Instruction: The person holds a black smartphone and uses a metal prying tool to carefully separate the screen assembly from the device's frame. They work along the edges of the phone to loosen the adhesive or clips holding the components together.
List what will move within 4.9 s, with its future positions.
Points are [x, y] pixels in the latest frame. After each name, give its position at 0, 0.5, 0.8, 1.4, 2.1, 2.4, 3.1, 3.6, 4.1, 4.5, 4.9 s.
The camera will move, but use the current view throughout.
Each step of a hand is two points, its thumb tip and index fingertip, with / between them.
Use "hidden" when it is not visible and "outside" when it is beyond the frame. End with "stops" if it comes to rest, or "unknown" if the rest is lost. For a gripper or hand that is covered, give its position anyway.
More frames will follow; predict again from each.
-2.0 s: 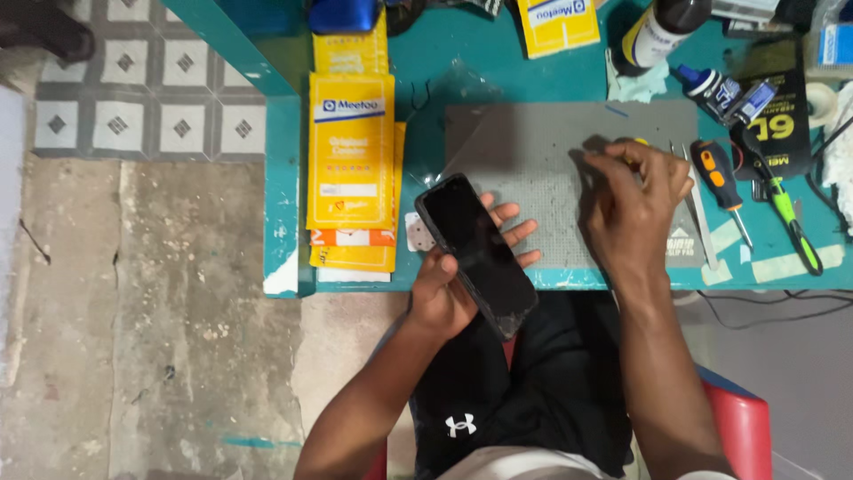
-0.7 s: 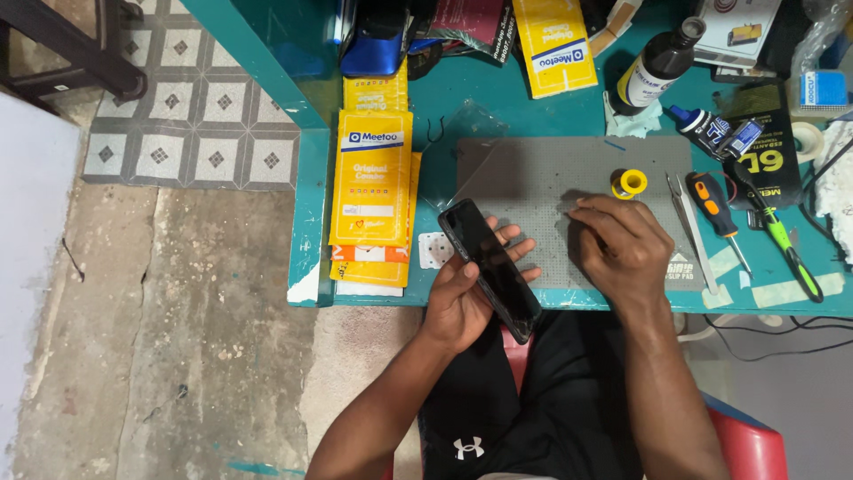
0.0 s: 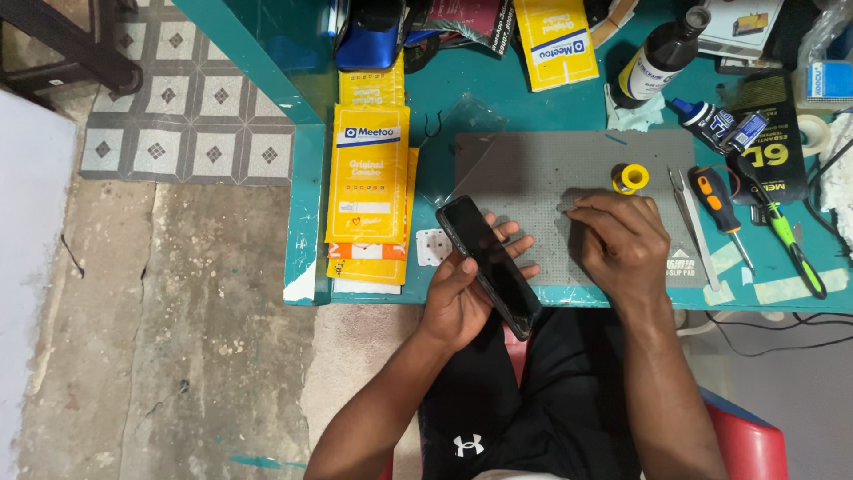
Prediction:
black smartphone: [489, 267] [490, 267] [490, 265] [492, 265] [518, 254] [521, 261] [498, 284] [504, 263] [506, 264] [511, 268] [485, 267]
left hand: [471, 259]/[494, 218] [471, 258]/[493, 218] [469, 257]/[492, 217] [469, 258]/[493, 218] [501, 257]/[501, 220] [500, 258]/[500, 226] [465, 302]/[509, 229] [495, 261]/[501, 224] [512, 273]/[495, 230] [513, 281]/[490, 239] [509, 289]/[513, 268]
right hand: [589, 218]/[574, 212] [587, 221]/[573, 215] [588, 220]/[571, 216] [536, 322]/[544, 276] [566, 310]/[571, 285] [553, 309]/[573, 281] [564, 325]/[541, 295] [545, 330]/[551, 297] [556, 317]/[569, 301] [563, 314]/[580, 301] [550, 319]/[567, 301]

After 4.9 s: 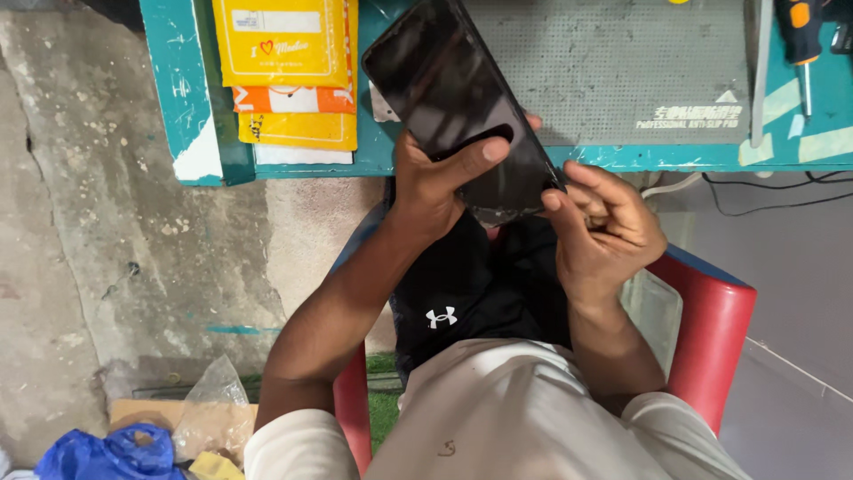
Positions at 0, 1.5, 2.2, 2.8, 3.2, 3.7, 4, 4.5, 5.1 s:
black smartphone: [462, 112] [477, 118] [485, 121] [481, 125] [482, 131] [482, 133] [485, 132] [483, 131] [477, 129]
left hand: [498, 146]/[504, 112] [516, 160]/[526, 140] [527, 162]/[519, 132] [519, 162]/[504, 139] [519, 168]/[500, 146] [519, 170]/[505, 145] [523, 167]/[510, 145] [522, 168]/[507, 153] [517, 163]/[503, 143]
right hand: [548, 182]/[574, 157] [565, 191]/[561, 179] [560, 187]/[566, 170] [561, 188]/[561, 167] [555, 199]/[551, 181] [549, 192]/[550, 181] [547, 192]/[556, 179] [546, 190]/[556, 183] [552, 198]/[550, 174]

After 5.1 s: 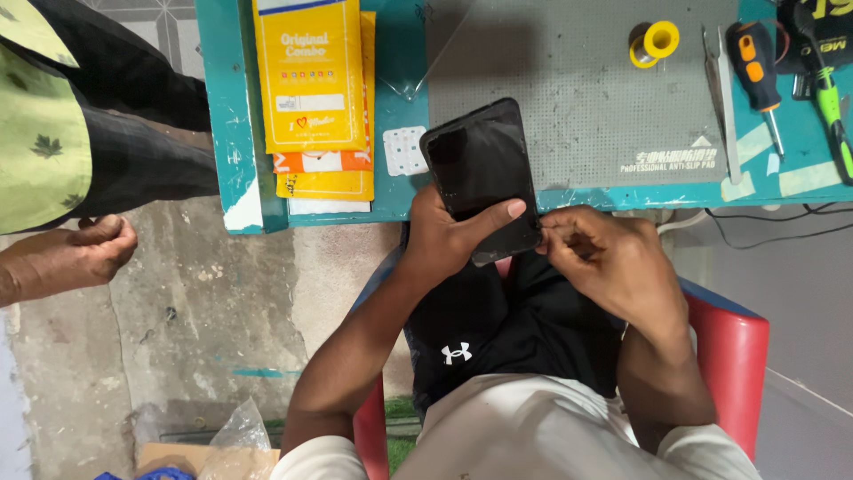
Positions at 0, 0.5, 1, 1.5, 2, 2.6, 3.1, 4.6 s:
small thin metal prying tool: [540, 229] [539, 234] [537, 239] [536, 244] [539, 243] [541, 248] [535, 248] [532, 253]
left hand: [516, 208]/[504, 191] [512, 208]/[502, 184] [510, 209]/[501, 181] [508, 220]/[503, 199] [511, 221]/[504, 204] [513, 223]/[503, 195] [507, 219]/[502, 198] [506, 225]/[501, 203]
right hand: [551, 238]/[548, 216] [622, 252]/[636, 204] [560, 253]/[557, 227] [544, 246]/[543, 236] [543, 242]/[545, 238] [547, 250]/[549, 244] [550, 248]/[545, 233] [525, 240]/[521, 233]

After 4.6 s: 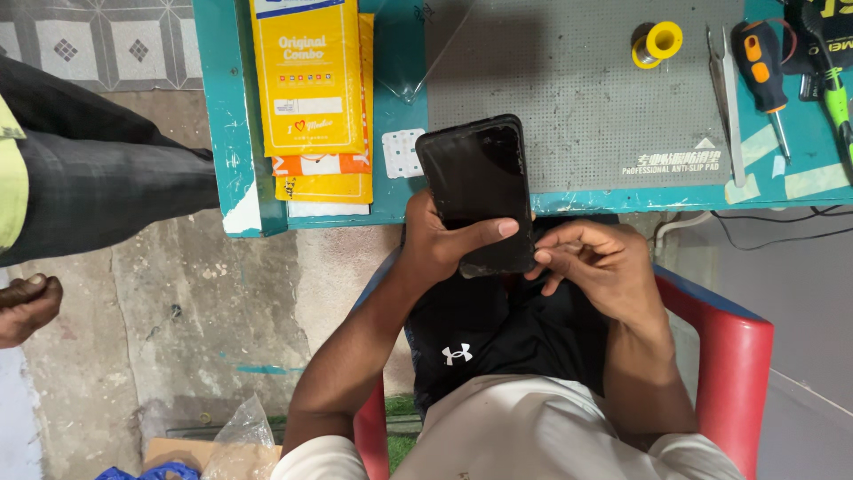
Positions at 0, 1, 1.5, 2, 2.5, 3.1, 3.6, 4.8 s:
right hand: [527, 240]/[523, 234] [538, 250]/[536, 245] [527, 244]/[526, 241] [543, 255]/[544, 253] [532, 248]/[534, 247] [534, 262]/[532, 251] [535, 257]/[537, 249] [696, 386]/[685, 364]

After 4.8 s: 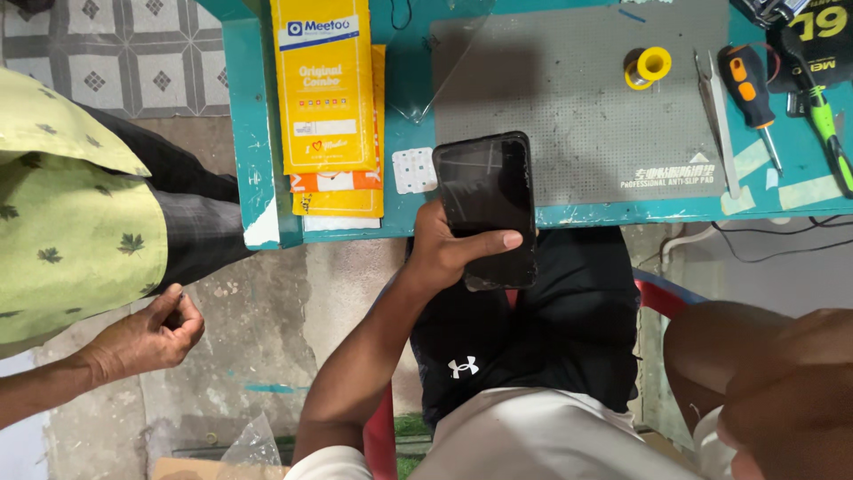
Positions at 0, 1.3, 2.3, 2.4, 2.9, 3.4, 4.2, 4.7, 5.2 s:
right hand: [694, 389]/[682, 367] [639, 397]/[658, 380] [724, 417]/[741, 403] [683, 374]/[701, 362] [538, 274]/[540, 257] [546, 269]/[545, 260] [548, 273]/[546, 267] [549, 274]/[545, 265] [556, 273]/[551, 259]

